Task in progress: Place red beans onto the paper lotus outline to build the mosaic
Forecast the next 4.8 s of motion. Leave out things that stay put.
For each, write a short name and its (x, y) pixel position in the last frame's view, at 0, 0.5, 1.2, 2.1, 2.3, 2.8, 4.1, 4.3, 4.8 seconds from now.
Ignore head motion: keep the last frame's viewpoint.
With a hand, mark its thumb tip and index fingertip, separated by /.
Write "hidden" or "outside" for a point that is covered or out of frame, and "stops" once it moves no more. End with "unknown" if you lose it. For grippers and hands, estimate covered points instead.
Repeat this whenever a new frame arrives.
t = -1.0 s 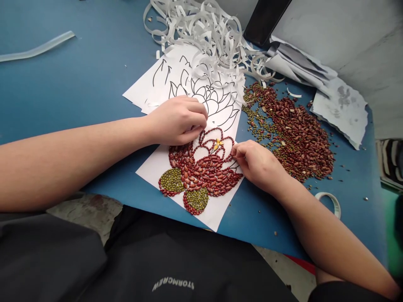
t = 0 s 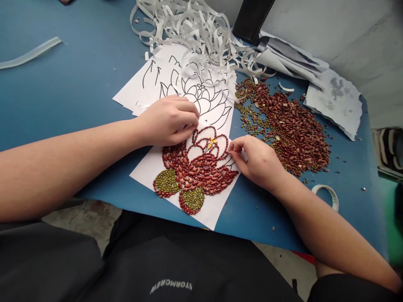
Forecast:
small red bean: hidden hidden (273, 126) (230, 152) (229, 151) (229, 151) (227, 153) (227, 153) hidden
small red bean: hidden hidden hidden hidden hidden hidden (266, 120) (267, 120) (230, 155)
right hand: (236, 150)/(233, 154) (278, 135)/(279, 132) (275, 127)/(273, 127) (234, 151)/(238, 159) (234, 151)/(237, 160) (235, 151)/(235, 159) (267, 122)/(263, 123) (267, 121)/(267, 121) (235, 159)/(234, 166)

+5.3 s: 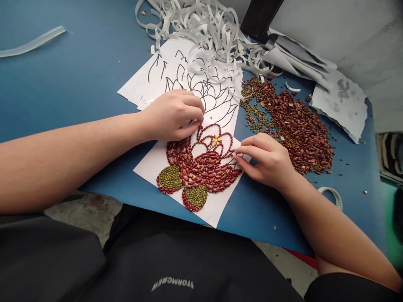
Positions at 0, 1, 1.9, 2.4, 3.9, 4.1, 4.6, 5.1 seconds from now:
right hand: (238, 155)/(235, 156) (237, 154)/(235, 159) (237, 160)/(237, 162) (238, 160)/(236, 160) (236, 159)/(227, 157) (236, 160)/(230, 160) (237, 159)/(231, 160) (237, 160)/(237, 166)

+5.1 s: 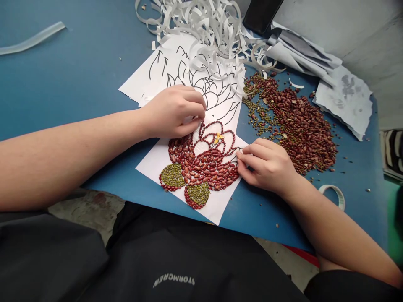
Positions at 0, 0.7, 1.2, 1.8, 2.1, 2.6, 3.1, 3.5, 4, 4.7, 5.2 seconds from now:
right hand: (239, 158)/(239, 163) (239, 154)/(235, 153) (236, 159)/(233, 158) (236, 162)/(231, 162) (236, 161)/(230, 159) (241, 157)/(236, 158) (241, 158)/(235, 157) (240, 158)/(234, 154) (240, 159)/(233, 156) (272, 124)/(265, 124) (273, 117)/(267, 109)

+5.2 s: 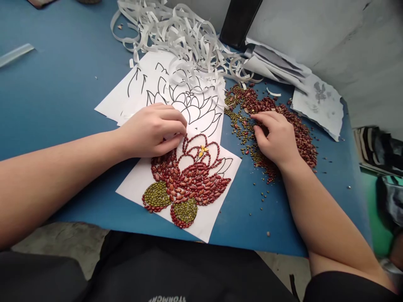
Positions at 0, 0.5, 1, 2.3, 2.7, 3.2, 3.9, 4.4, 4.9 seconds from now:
small red bean: hidden hidden (252, 114) (226, 160) (222, 160) (223, 160) (222, 160) (221, 157) (220, 158)
right hand: (255, 126)/(249, 118) (253, 116)/(246, 118) (252, 115)/(251, 116) (232, 163)/(226, 163) (230, 167)/(224, 165) (229, 167)/(223, 163) (230, 165)/(224, 162) (228, 160)/(223, 158) (224, 158)/(221, 160)

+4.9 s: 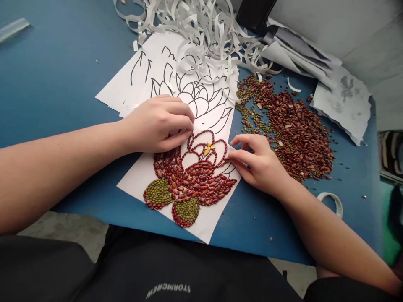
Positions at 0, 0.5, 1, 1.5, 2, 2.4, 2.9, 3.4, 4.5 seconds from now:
small red bean: hidden hidden hidden hidden hidden (264, 111) (242, 153) (236, 156) (230, 159)
right hand: (231, 157)/(228, 159) (232, 157)/(229, 157) (233, 156)/(231, 157) (231, 157)/(228, 158) (277, 121)/(271, 119) (264, 111)/(261, 114) (245, 153)/(242, 155) (239, 156)/(235, 159) (237, 162)/(230, 163)

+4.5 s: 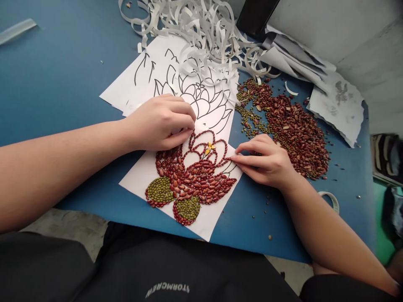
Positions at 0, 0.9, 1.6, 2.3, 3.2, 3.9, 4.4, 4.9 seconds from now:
small red bean: hidden hidden hidden hidden hidden (269, 116) (269, 117) (237, 157)
right hand: (237, 161)/(230, 162) (236, 163)/(230, 163) (238, 162)/(233, 162) (266, 121)/(258, 120) (268, 119)/(263, 119) (268, 118)/(264, 120) (268, 119)/(265, 122) (240, 155)/(236, 159)

